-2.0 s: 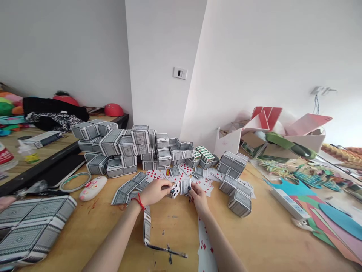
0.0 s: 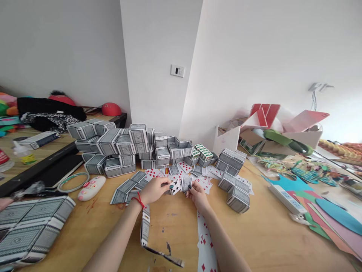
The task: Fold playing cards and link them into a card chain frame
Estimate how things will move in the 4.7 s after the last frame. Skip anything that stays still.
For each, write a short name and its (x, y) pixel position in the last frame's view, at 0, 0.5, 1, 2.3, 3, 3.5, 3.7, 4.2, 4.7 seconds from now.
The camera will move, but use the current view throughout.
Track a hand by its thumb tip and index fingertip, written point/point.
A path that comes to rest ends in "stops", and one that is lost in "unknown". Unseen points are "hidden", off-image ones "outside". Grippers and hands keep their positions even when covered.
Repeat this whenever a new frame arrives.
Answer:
folded red-suit playing card: hidden hidden hidden hidden hidden hidden hidden (140, 178) (175, 182)
left hand: (171, 185)/(173, 189) (172, 186)/(173, 191) (173, 188)/(174, 193) (170, 188)/(177, 186) (138, 185)/(137, 175) (156, 185)/(154, 173) (156, 184)/(156, 177) (155, 180)/(154, 182) (167, 178)/(169, 176)
right hand: (189, 187)/(190, 187) (189, 187)/(189, 187) (189, 187)/(187, 187) (173, 201)/(180, 189) (190, 185)/(185, 186) (195, 183)/(188, 186) stops

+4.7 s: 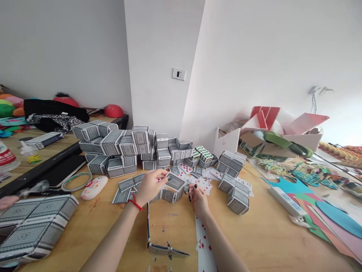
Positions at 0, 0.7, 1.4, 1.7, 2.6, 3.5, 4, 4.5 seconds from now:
folded red-suit playing card: (175, 182) (186, 192) (190, 190) (190, 189) (191, 190) (186, 195) (186, 198) (186, 199)
left hand: (168, 179)/(170, 177) (179, 191)/(188, 188) (171, 196)/(169, 199) (171, 194)/(177, 186) (173, 191)/(173, 195) (169, 189)/(172, 192) (169, 190)/(172, 192) (170, 192)/(174, 194)
right hand: (196, 186)/(189, 188) (193, 191)/(193, 188) (195, 187)/(198, 188) (194, 186)/(197, 188) (196, 186)/(198, 191) (194, 197)/(195, 201) (195, 201)/(199, 205) (193, 199)/(195, 205)

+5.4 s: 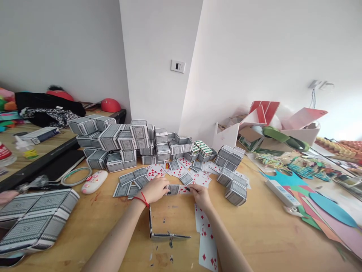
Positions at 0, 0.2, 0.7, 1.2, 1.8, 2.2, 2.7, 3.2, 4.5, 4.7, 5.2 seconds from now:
linked playing card chain frame: (150, 220) (151, 220) (151, 220) (151, 221) (151, 221) (151, 221) (149, 222) (150, 222) (159, 222) stops
folded red-suit playing card: (184, 190) (184, 190) (183, 191) (182, 191) (181, 190) (183, 190) (180, 194) (177, 195) (178, 190) stops
right hand: (190, 189)/(186, 189) (189, 190)/(185, 191) (186, 190)/(182, 190) (184, 190)/(180, 190) (184, 190)/(184, 194) (187, 192)/(182, 187) (177, 197)/(181, 197) (178, 189)/(182, 197) (182, 187)/(179, 192) (181, 186)/(179, 192) (180, 192)/(180, 195)

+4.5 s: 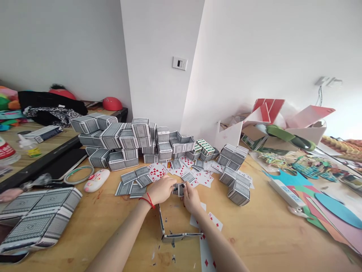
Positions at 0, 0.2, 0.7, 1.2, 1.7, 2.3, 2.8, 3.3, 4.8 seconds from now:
linked playing card chain frame: (161, 221) (162, 221) (161, 221) (158, 214) (157, 215) (157, 217) (159, 221) stops
folded gray-backed playing card: (142, 172) (142, 172) (142, 172) (145, 171) (145, 171) (178, 173) (198, 178) (193, 184) (189, 185)
left hand: (172, 187)/(173, 191) (172, 187)/(174, 190) (171, 187)/(172, 191) (149, 174)/(152, 170) (144, 174)/(146, 166) (175, 180)/(179, 167) (178, 184)/(183, 174) (173, 182)/(179, 177) (172, 182)/(178, 177)
right hand: (184, 186)/(181, 191) (183, 186)/(181, 191) (182, 191)/(181, 194) (183, 190)/(184, 184) (185, 189)/(183, 187) (199, 180)/(192, 184) (200, 181)/(201, 187) (196, 186)/(198, 191) (192, 189)/(192, 192)

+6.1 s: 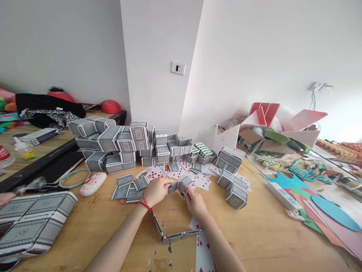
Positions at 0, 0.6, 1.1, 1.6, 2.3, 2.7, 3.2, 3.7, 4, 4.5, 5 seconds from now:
linked playing card chain frame: (158, 225) (158, 225) (156, 219) (153, 212) (155, 222) (151, 220) (147, 238) (149, 238) (149, 239) (150, 239) (152, 240)
folded gray-backed playing card: (183, 188) (182, 192) (186, 191) (187, 191) (185, 192) (177, 186) (166, 186) (167, 189) (165, 187) (166, 190) (169, 193)
red diamond playing card: (195, 224) (195, 224) (195, 224) (195, 224) (195, 224) (191, 216) (195, 193) (184, 190) (177, 191) (174, 195) (173, 195)
left hand: (168, 185)/(175, 183) (171, 188)/(179, 186) (158, 175)/(162, 174) (192, 227)/(185, 228) (171, 185)/(175, 186) (152, 185)/(159, 184) (142, 200)/(136, 205) (164, 186)/(171, 185) (162, 184)/(168, 185) (162, 185)/(168, 188) (165, 188)/(171, 190)
right hand: (185, 195)/(182, 185) (178, 204)/(181, 186) (185, 200)/(182, 185) (186, 197)/(183, 184) (196, 201)/(193, 189) (197, 222)/(193, 208) (198, 195)/(198, 193) (187, 193)/(188, 196) (184, 195)/(183, 199) (184, 199)/(181, 201) (181, 199)/(177, 198)

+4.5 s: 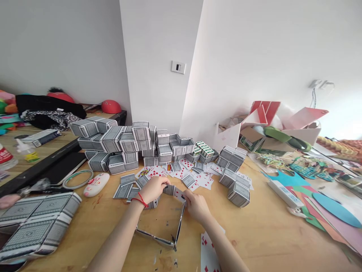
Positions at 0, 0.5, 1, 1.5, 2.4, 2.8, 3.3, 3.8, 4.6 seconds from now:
linked playing card chain frame: (155, 238) (156, 239) (158, 239) (160, 246) (169, 244) (165, 236) (164, 239) (162, 240) (163, 245)
red diamond playing card: (179, 195) (179, 195) (180, 195) (172, 188) (166, 190) (166, 192) (166, 196) hidden hidden
left hand: (165, 185)/(171, 187) (168, 187)/(174, 189) (169, 189)/(175, 189) (159, 187)/(166, 185) (161, 190)/(164, 192) (161, 186)/(165, 190) (163, 188)/(165, 194) (164, 187)/(167, 190) (162, 185)/(167, 185)
right hand: (187, 198)/(184, 200) (184, 198)/(180, 198) (184, 195)/(180, 198) (184, 207)/(180, 198) (172, 189)/(171, 191) (172, 196)/(167, 193) (169, 193)/(170, 196) (171, 193)/(170, 194) (186, 202)/(182, 204)

